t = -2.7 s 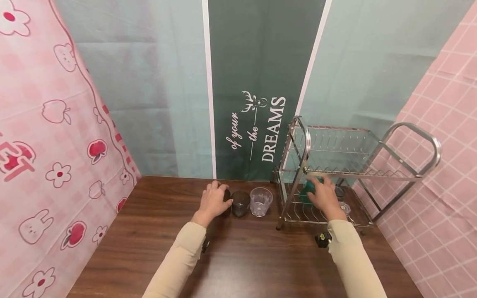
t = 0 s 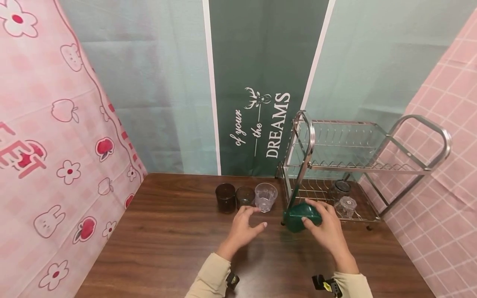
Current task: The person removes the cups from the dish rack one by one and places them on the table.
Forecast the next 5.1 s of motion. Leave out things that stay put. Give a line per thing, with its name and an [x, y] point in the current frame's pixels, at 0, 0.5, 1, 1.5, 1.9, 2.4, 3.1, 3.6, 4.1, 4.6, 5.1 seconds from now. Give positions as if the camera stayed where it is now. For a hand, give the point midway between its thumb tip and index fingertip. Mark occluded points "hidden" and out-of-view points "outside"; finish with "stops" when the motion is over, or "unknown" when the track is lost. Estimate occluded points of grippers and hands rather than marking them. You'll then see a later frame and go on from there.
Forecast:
teal cup: [302, 218] [292, 218] [284, 220] [280, 221] [278, 221] [271, 216] [263, 212] [264, 211] [264, 210] [265, 210] [268, 211]
left hand: [269, 220] [271, 217] [272, 216] [273, 216] [272, 217] [267, 211] [266, 208] [270, 207] [274, 208] [275, 209] [278, 208]
right hand: [312, 212] [307, 214] [301, 217] [297, 217] [295, 217] [294, 218] [313, 217] [324, 213] [333, 208] [342, 205] [347, 201]

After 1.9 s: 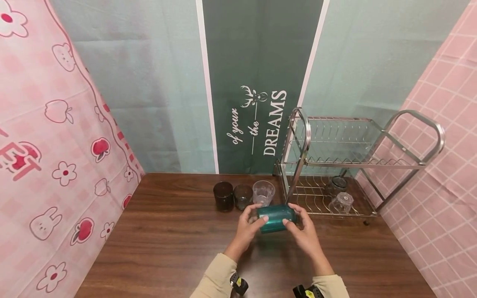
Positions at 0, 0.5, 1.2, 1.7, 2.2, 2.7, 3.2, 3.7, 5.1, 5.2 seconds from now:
teal cup: [276, 219] [268, 214] [260, 209] [261, 208] [261, 206] [262, 208] [266, 208] stops
left hand: [270, 215] [265, 209] [264, 206] [268, 205] [271, 205] [273, 206] [276, 205] [278, 205] stops
right hand: [293, 214] [292, 215] [310, 213] [321, 209] [330, 204] [339, 201] [343, 197] stops

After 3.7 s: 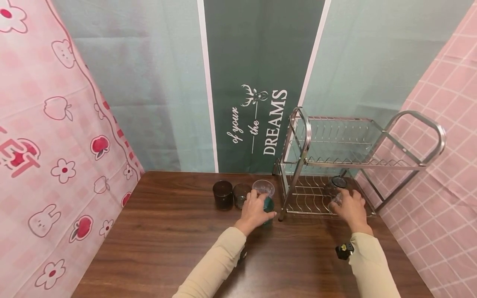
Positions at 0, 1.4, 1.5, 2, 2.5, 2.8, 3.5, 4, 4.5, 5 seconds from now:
small clear cup: [338, 199] [338, 198] [337, 198] [334, 201] [330, 203] [326, 205] [318, 206] [311, 207] [304, 209] [296, 212]
left hand: [278, 205] [280, 205] [280, 205] [279, 208] [282, 211] [284, 213] [293, 216] [297, 214] [299, 213] [300, 212]
right hand: [344, 199] [346, 196] [346, 196] [345, 197] [339, 200] [336, 202] [329, 203] [326, 202] [321, 203] [314, 205]

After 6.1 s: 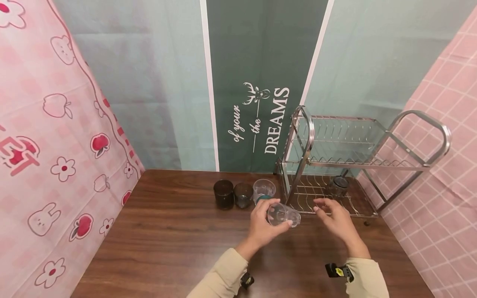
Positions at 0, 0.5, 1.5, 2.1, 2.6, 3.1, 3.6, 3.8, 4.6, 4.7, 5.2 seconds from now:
small clear cup: [283, 215] [264, 213] [249, 209] stops
left hand: [292, 214] [278, 212] [263, 209] [258, 205] [255, 207] [256, 208] stops
right hand: [322, 205] [330, 201] [343, 191] [345, 188] [345, 186] [346, 184] [345, 183] [344, 182] [341, 183] stops

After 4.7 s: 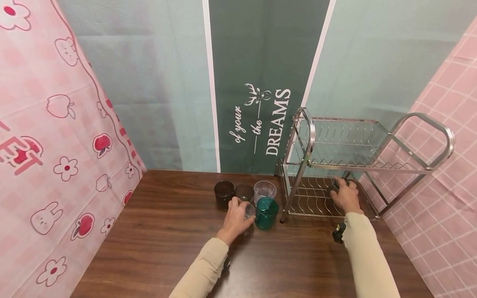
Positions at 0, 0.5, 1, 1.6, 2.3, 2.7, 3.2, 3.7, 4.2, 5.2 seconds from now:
smoky gray cup: [335, 186] [336, 187] [336, 186] [335, 190] [332, 196] [329, 199] [326, 203] [319, 207] [312, 209] [299, 213]
left hand: [256, 212] [257, 213] [257, 211] [251, 212] [256, 217] [259, 218] [270, 219] [280, 223] [286, 224] [295, 221]
right hand: [342, 185] [342, 186] [343, 185] [342, 190] [338, 195] [334, 197] [332, 202] [325, 206] [320, 208] [318, 207]

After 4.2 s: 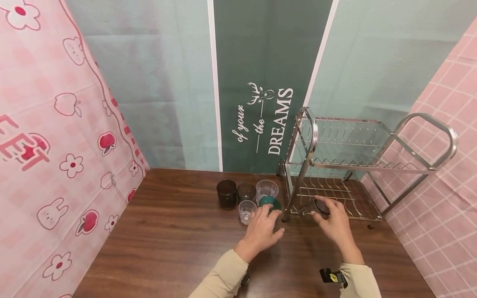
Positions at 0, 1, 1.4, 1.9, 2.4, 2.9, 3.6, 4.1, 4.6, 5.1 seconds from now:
smoky gray cup: [315, 208] [301, 212] [296, 212] [291, 214] [285, 214] [274, 213] [252, 208] [237, 207] [230, 207] [228, 207]
left hand: [288, 222] [297, 219] [296, 216] [295, 216] [289, 216] [278, 214] [260, 207] [247, 205] [238, 207] [235, 208]
right hand: [322, 207] [320, 206] [316, 206] [316, 207] [313, 210] [300, 215] [284, 216] [273, 214] [266, 212] [261, 210]

